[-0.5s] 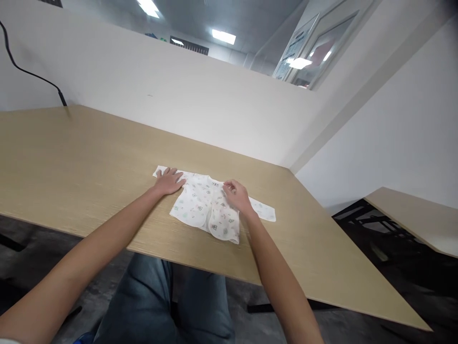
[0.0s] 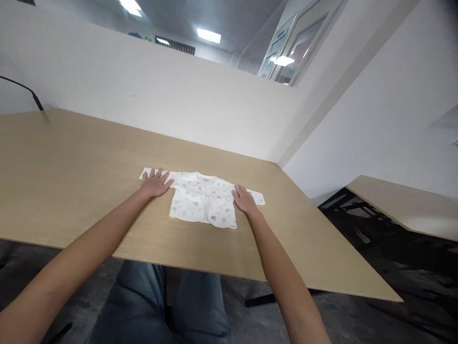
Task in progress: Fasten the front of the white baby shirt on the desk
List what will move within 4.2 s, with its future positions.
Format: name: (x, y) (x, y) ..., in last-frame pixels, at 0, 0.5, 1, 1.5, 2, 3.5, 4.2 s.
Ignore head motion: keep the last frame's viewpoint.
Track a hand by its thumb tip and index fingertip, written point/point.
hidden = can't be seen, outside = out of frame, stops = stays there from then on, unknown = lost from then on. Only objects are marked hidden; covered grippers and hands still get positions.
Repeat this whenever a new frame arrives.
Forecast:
left hand: (173, 179)/(168, 173) (173, 181)/(174, 175) (175, 183)/(175, 176) (176, 183)/(176, 177) (176, 184)/(176, 178) (200, 203)/(199, 188) (179, 179)/(178, 175)
right hand: (233, 191)/(233, 187) (235, 194)/(236, 191) (220, 197)/(215, 202) (215, 211)/(209, 220) (211, 191)/(208, 190) (210, 191)/(215, 183) (212, 191)/(210, 188)

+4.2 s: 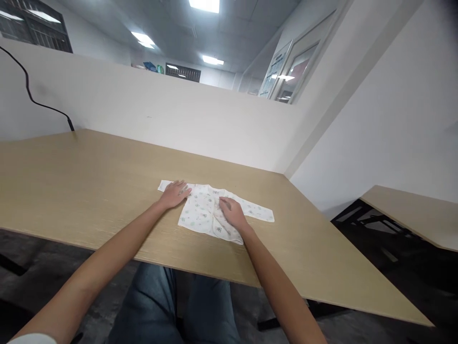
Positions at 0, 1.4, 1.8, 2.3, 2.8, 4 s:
left hand: (189, 190)/(188, 186) (198, 200)/(185, 205) (200, 199)/(191, 211) (200, 198)/(192, 211) (200, 199)/(193, 212) (181, 189)/(179, 187)
right hand: (220, 201)/(218, 199) (225, 203)/(223, 213) (225, 201)/(220, 203) (224, 202)/(219, 206) (223, 202)/(220, 206) (237, 203)/(234, 199)

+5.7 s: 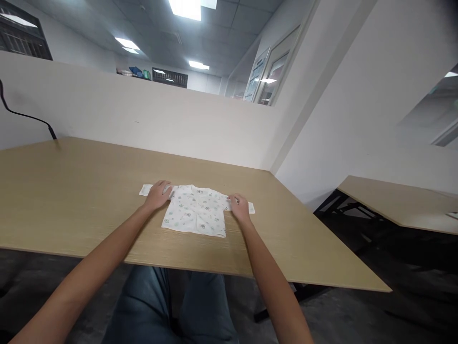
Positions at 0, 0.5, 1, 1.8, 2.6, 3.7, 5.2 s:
white patterned baby shirt: (197, 210) (197, 210) (197, 221) stops
left hand: (171, 187)/(172, 184) (189, 202)/(191, 194) (196, 206)/(198, 199) (197, 203)/(198, 203) stops
right hand: (232, 196)/(227, 199) (218, 197)/(213, 198) (205, 207)/(205, 197) (202, 200)/(199, 201) (201, 202)/(200, 204) stops

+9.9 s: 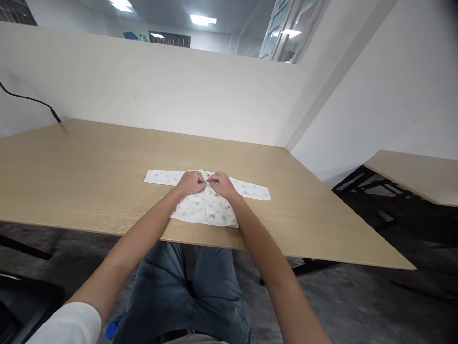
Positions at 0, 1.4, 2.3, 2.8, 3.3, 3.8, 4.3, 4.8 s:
left hand: (203, 184)/(202, 189) (210, 177)/(210, 176) (213, 179)/(212, 178) (203, 177)/(206, 177) (200, 178)/(201, 177) (200, 179)/(201, 180) (202, 181)/(202, 183) (202, 182)/(203, 184)

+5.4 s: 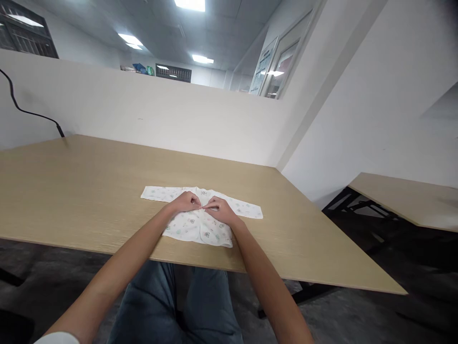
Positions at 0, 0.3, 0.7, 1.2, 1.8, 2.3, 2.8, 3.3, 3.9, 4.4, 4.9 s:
left hand: (200, 208)/(201, 208) (199, 208)/(200, 209) (198, 209)/(201, 210) (199, 210)/(201, 210) (200, 211)/(201, 210) (198, 210)/(199, 210) (198, 206)/(198, 206) (198, 202)/(200, 205) (198, 213)/(198, 212) (198, 220)/(200, 219) (198, 220)/(200, 220)
right hand: (206, 209)/(202, 209) (207, 209)/(204, 210) (206, 209)/(205, 211) (205, 210)/(203, 211) (204, 210)/(204, 212) (205, 207)/(205, 209) (204, 205)/(206, 206) (213, 199)/(211, 199) (207, 209)/(206, 209) (205, 221)/(203, 222) (205, 219)/(203, 220)

